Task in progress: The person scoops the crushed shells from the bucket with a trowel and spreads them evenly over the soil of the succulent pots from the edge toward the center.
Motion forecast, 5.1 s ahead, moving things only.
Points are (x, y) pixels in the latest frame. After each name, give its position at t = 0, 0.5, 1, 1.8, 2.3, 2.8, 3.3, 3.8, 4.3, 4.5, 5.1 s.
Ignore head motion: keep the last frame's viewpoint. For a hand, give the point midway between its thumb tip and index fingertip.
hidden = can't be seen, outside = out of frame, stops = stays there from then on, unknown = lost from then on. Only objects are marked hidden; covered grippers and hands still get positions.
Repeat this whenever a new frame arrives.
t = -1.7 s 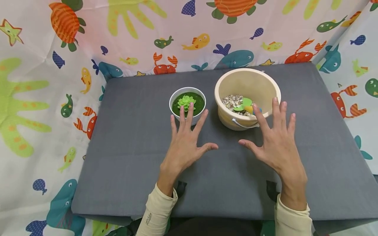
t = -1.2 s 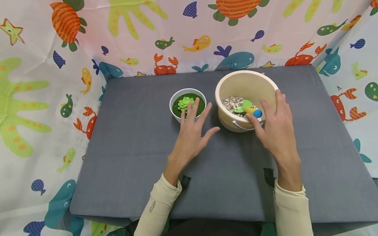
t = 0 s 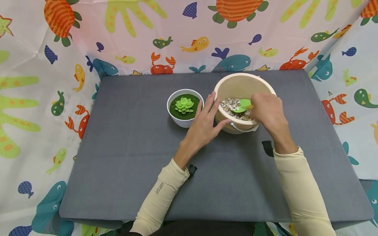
green trowel with yellow handle: (247, 106) (246, 105) (244, 105) (257, 101) (261, 99) (254, 96) (242, 95) (229, 97) (222, 98) (219, 98) (209, 100)
right hand: (256, 112) (252, 107) (254, 106) (269, 101) (274, 99) (267, 96) (253, 96) (240, 97) (232, 98) (229, 98) (219, 99)

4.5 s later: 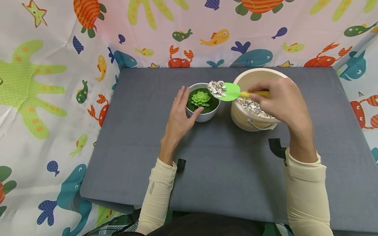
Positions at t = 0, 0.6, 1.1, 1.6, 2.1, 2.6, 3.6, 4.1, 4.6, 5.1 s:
green trowel with yellow handle: (239, 94) (228, 95) (218, 97) (211, 97) (207, 95) (202, 96) (202, 96) (197, 97) (199, 99) (202, 97)
right hand: (250, 94) (239, 95) (228, 96) (220, 96) (217, 95) (211, 97) (210, 95) (202, 91) (207, 88) (209, 88)

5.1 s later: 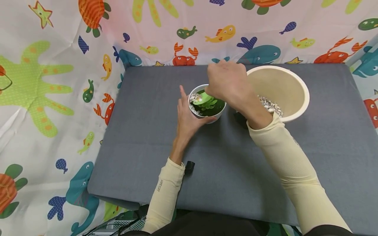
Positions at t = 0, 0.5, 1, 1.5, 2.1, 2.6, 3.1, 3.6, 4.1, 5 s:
green trowel with yellow handle: (207, 96) (208, 97) (211, 94) (211, 95) (213, 93) (214, 93) (232, 88) (293, 80) (293, 89) (281, 99)
left hand: (200, 102) (199, 101) (201, 103) (197, 104) (201, 103) (202, 106) (202, 110) (206, 109) (219, 105) (254, 107)
right hand: (214, 87) (215, 85) (217, 83) (218, 85) (222, 84) (226, 86) (246, 86) (309, 82) (302, 93) (290, 98)

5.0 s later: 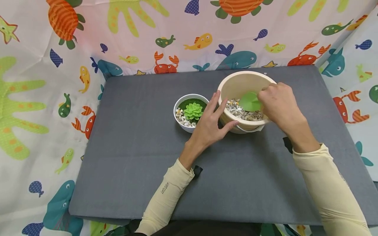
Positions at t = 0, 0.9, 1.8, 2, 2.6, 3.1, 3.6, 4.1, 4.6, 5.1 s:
green trowel with yellow handle: (258, 102) (253, 106) (257, 100) (262, 98) (266, 95) (261, 98) (255, 99) (248, 101) (242, 102) (236, 101)
left hand: (233, 111) (233, 112) (232, 111) (232, 111) (231, 111) (220, 109) (212, 106) (206, 106) (202, 106) (197, 105)
right hand: (266, 101) (258, 104) (271, 98) (277, 96) (282, 94) (279, 95) (273, 97) (265, 99) (259, 99) (252, 98)

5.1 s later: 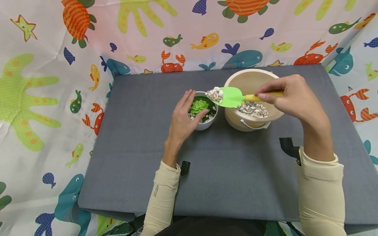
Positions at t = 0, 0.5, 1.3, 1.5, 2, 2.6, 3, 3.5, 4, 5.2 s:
green trowel with yellow handle: (242, 98) (237, 97) (228, 98) (226, 99) (218, 101) (206, 100) stops
left hand: (203, 102) (198, 101) (191, 104) (190, 106) (193, 112) (193, 112) (193, 113) (193, 113) (195, 108) (196, 112)
right hand: (258, 95) (252, 94) (241, 95) (238, 96) (228, 98) (218, 99) (216, 98) (215, 98) (216, 99) (217, 95)

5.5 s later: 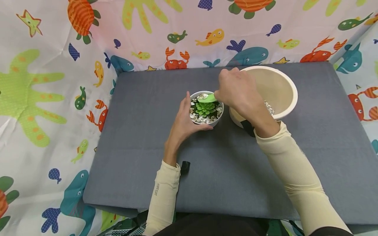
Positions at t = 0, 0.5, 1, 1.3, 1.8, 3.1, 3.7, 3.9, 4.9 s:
green trowel with yellow handle: (213, 98) (216, 100) (219, 99) (222, 97) (244, 87) (278, 93) (268, 95) (267, 97) (261, 102)
left hand: (201, 109) (202, 111) (199, 114) (199, 111) (204, 114) (232, 105) (248, 109) stops
right hand: (225, 93) (228, 94) (235, 93) (238, 91) (256, 84) (288, 92) (276, 95) stops

